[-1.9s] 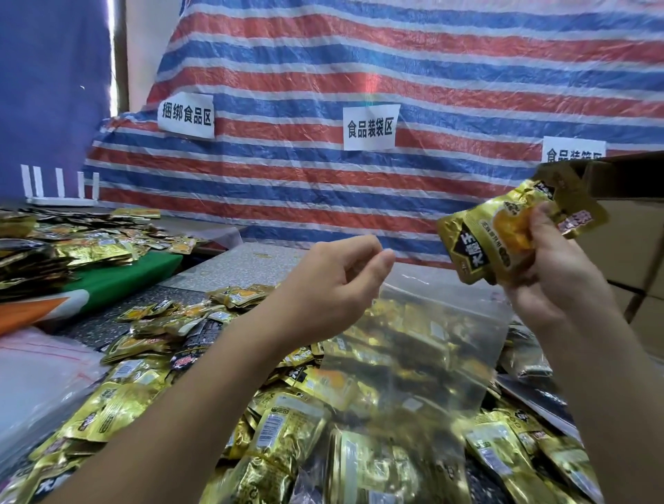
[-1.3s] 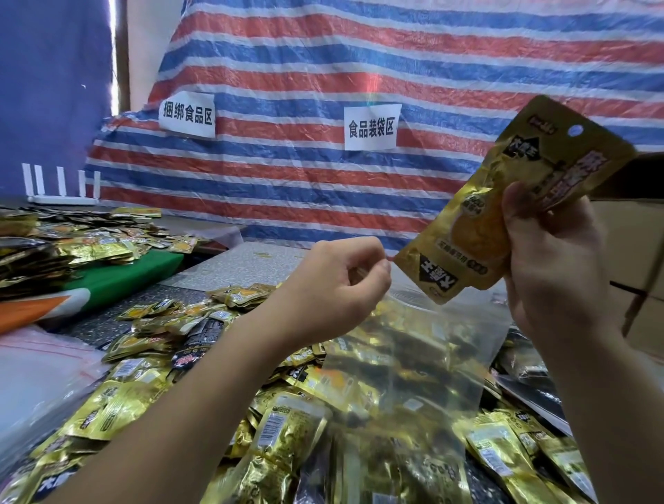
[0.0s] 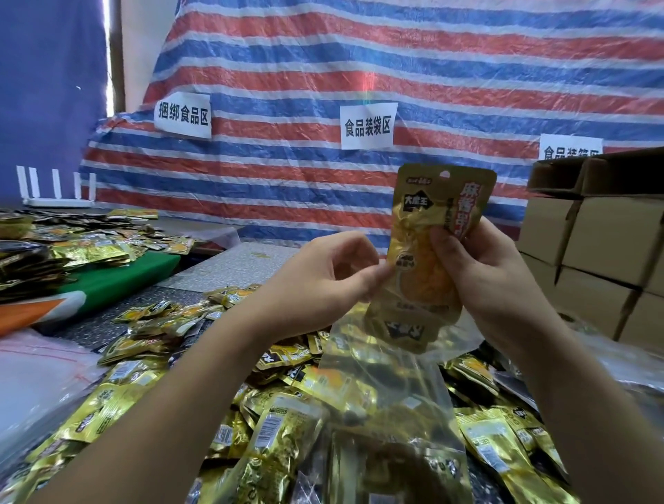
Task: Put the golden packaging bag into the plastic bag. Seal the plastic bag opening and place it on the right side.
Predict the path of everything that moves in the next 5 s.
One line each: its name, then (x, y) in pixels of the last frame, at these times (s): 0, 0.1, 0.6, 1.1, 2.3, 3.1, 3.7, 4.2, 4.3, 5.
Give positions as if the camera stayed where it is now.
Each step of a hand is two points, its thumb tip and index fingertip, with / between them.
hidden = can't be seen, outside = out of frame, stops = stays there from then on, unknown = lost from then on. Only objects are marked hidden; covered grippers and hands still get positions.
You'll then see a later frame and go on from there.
golden snack packet bundle with orange picture: (431, 255) (428, 259) (420, 295) (441, 340) (465, 386) (422, 403) (407, 417) (380, 378) (374, 381) (355, 333)
clear zip bag with golden packets: (394, 400) (392, 399) (386, 404) (407, 402) (417, 420) (398, 413) (392, 417) (369, 385) (363, 379) (357, 320)
left hand: (391, 267)/(378, 277) (387, 264)/(374, 272) (385, 249)/(377, 262) (389, 262)/(379, 276) (410, 288)/(404, 288) (406, 274)/(400, 280) (408, 271)/(400, 276) (347, 207)/(352, 221) (341, 203)/(346, 217) (264, 178)/(291, 195)
right hand: (439, 229)/(418, 215) (439, 230)/(416, 218) (434, 272)/(399, 256) (440, 307)/(427, 325) (460, 360)/(443, 350) (390, 322)/(395, 348) (382, 348)/(406, 364) (430, 317)/(400, 251) (426, 336)/(393, 268) (393, 324)/(377, 319)

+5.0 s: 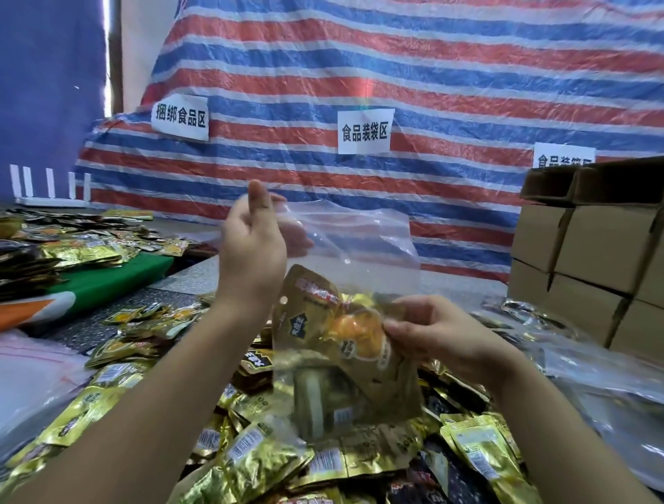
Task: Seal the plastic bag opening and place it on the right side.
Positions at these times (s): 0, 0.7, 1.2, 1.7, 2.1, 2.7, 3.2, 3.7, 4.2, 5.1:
golden snack packet bundle with orange picture: (344, 338) (386, 321) (403, 375) (396, 449) (404, 464) (420, 503) (415, 479) (411, 467) (438, 496) (425, 490)
clear zip bag with golden packets: (348, 324) (380, 304) (393, 361) (395, 423) (400, 435) (443, 438) (451, 421) (458, 407) (473, 423) (469, 425)
left hand: (255, 181)/(283, 199) (351, 277)/(363, 263) (371, 267)/(391, 322) (357, 319)/(388, 368) (354, 320)/(385, 355) (426, 276)/(458, 280) (396, 189)/(415, 221) (430, 196)/(451, 224) (443, 198)/(464, 230) (440, 205)/(446, 241)
right hand: (384, 329)/(368, 324) (440, 276)/(414, 309) (462, 323)/(445, 354) (477, 362)/(443, 389) (482, 380)/(445, 402) (470, 210)/(462, 216) (446, 238)/(466, 264) (464, 196)/(477, 232) (457, 207)/(464, 237) (444, 229)/(455, 259)

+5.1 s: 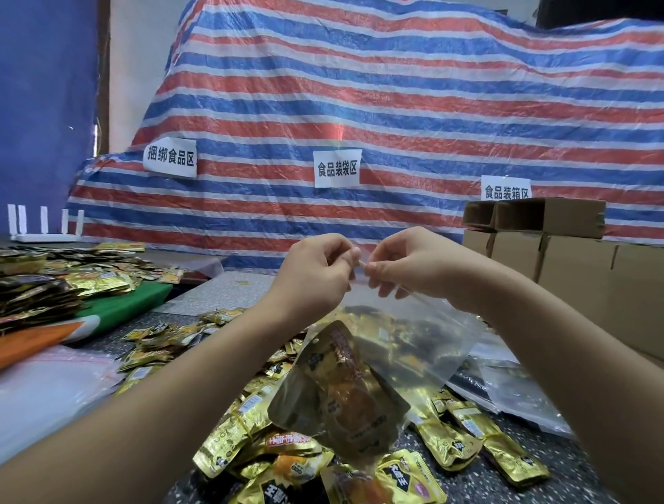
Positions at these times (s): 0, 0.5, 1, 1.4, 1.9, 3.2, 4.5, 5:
golden snack packet bundle with orange picture: (350, 391) (363, 397) (359, 389) (355, 388) (330, 378) (318, 367) (387, 372) (439, 347)
clear zip bag with golden packets: (371, 358) (380, 365) (378, 360) (382, 357) (352, 347) (341, 333) (431, 343) (455, 334)
left hand: (355, 248)/(359, 266) (363, 258)/(366, 272) (362, 250)/(366, 264) (359, 249)/(364, 264) (342, 241)/(343, 260) (324, 239)/(328, 255) (401, 239)/(411, 250) (342, 284)/(339, 282)
right hand: (359, 260)/(364, 276) (362, 267)/(366, 278) (364, 262)/(368, 275) (365, 262)/(376, 279) (373, 272)/(383, 289) (399, 295)/(405, 305) (413, 311)/(409, 313) (467, 280)/(452, 289)

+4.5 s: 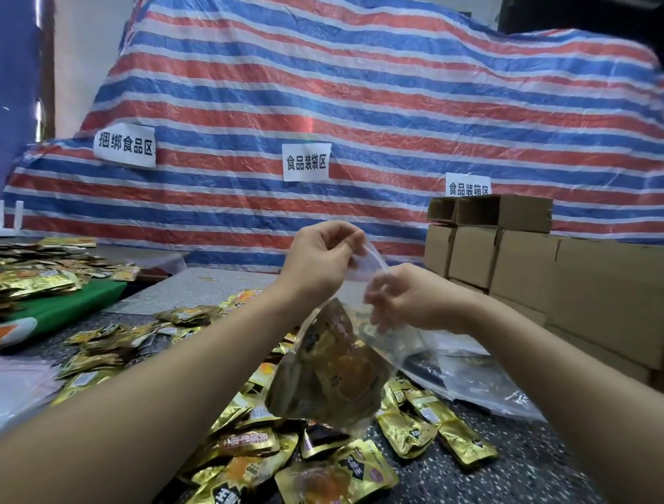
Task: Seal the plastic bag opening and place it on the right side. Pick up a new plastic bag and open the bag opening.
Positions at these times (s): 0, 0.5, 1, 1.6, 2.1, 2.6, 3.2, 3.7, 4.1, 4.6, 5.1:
golden snack packet bundle with orange picture: (342, 366) (397, 339) hidden hidden hidden hidden hidden hidden hidden hidden hidden
clear zip bag with golden packets: (344, 338) (402, 326) (436, 314) (437, 330) (435, 331) (410, 334) stops
clear zip bag: (23, 387) (23, 387) (23, 387) (23, 387) (23, 387) (23, 387) (23, 387) (23, 387) (13, 382) outside (227, 321)
left hand: (357, 233)/(367, 243) (300, 279)/(298, 276) (304, 338)/(310, 337) (312, 362)/(320, 376) (311, 362)/(319, 375) (309, 358)/(319, 365) (263, 306)/(269, 300) (80, 349)/(17, 336) unknown
right hand: (370, 304)/(365, 307) (424, 274)/(410, 282) (425, 293)/(415, 277) (403, 339)/(416, 334) (406, 327)/(410, 330) (352, 316)/(351, 315) (336, 363)/(329, 375) (304, 343)/(298, 339) (318, 359)/(312, 364) (320, 361)/(312, 370) (337, 345)/(319, 363)

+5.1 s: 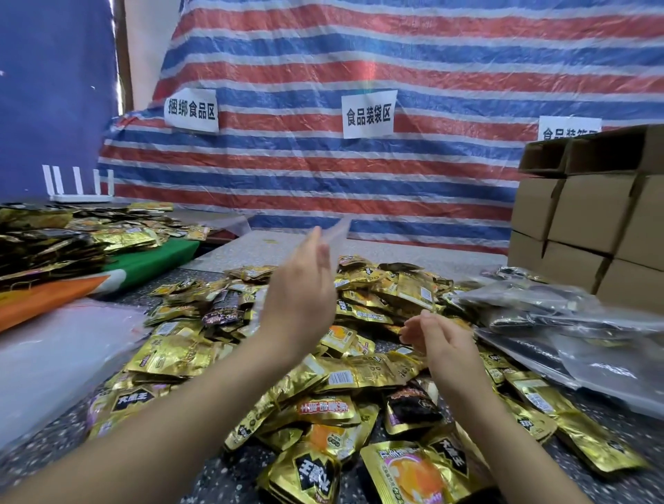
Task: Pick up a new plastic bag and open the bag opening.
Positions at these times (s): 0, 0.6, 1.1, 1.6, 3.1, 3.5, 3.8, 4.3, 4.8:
clear zip bag: (301, 275) (382, 328) (383, 329) (378, 349) (419, 319) (397, 314) (400, 311) (448, 313) (429, 316)
clear zip bag: hidden hidden hidden hidden hidden hidden hidden (176, 283) (160, 279)
left hand: (326, 243)/(316, 224) (428, 346)/(439, 314) (426, 376)/(414, 332) (377, 329)/(371, 316) (388, 337)/(388, 354) (342, 299)/(344, 323) (351, 302)/(352, 317) (427, 367)/(425, 321) (380, 323)/(379, 332)
right hand: (424, 311)/(402, 330) (421, 303)/(393, 343) (430, 329)/(409, 337) (406, 335)/(401, 350) (391, 330)/(387, 338) (446, 312)/(441, 322) (433, 324)/(433, 339) (440, 317)/(432, 344) (445, 307)/(423, 349)

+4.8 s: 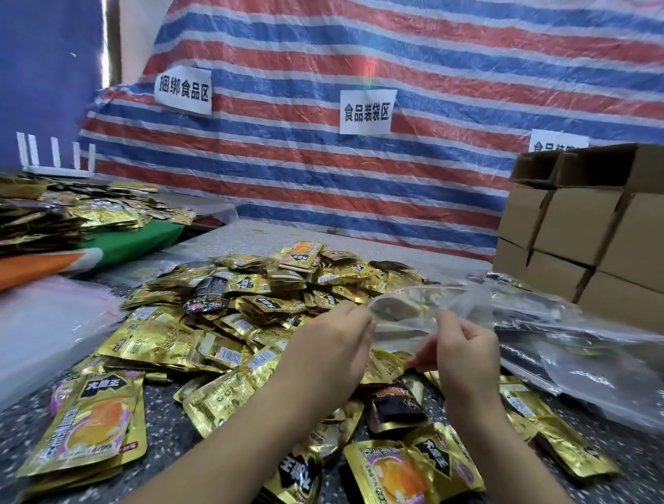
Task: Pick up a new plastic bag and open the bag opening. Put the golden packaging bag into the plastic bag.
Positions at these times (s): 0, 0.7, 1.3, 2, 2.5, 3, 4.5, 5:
clear zip bag: (425, 315) (350, 274) (347, 306) (330, 311) (356, 316) (368, 293) (388, 323) (412, 337)
golden snack packet bundle with barcode: (342, 274) (339, 274) (336, 274) (329, 274) (371, 220) (401, 190) (411, 260) (434, 294)
left hand: (372, 320)/(370, 329) (269, 197)/(277, 245) (312, 272)/(292, 317) (309, 277)/(285, 315) (313, 298)/(305, 322) (313, 277)/(327, 290) (350, 255)/(357, 278) (340, 262)/(359, 234)
right hand: (438, 308)/(414, 349) (467, 247)/(451, 262) (355, 282)/(337, 263) (351, 283)/(343, 273) (378, 237)/(376, 239) (398, 211)/(383, 201) (409, 303)/(388, 279) (423, 317)/(410, 302)

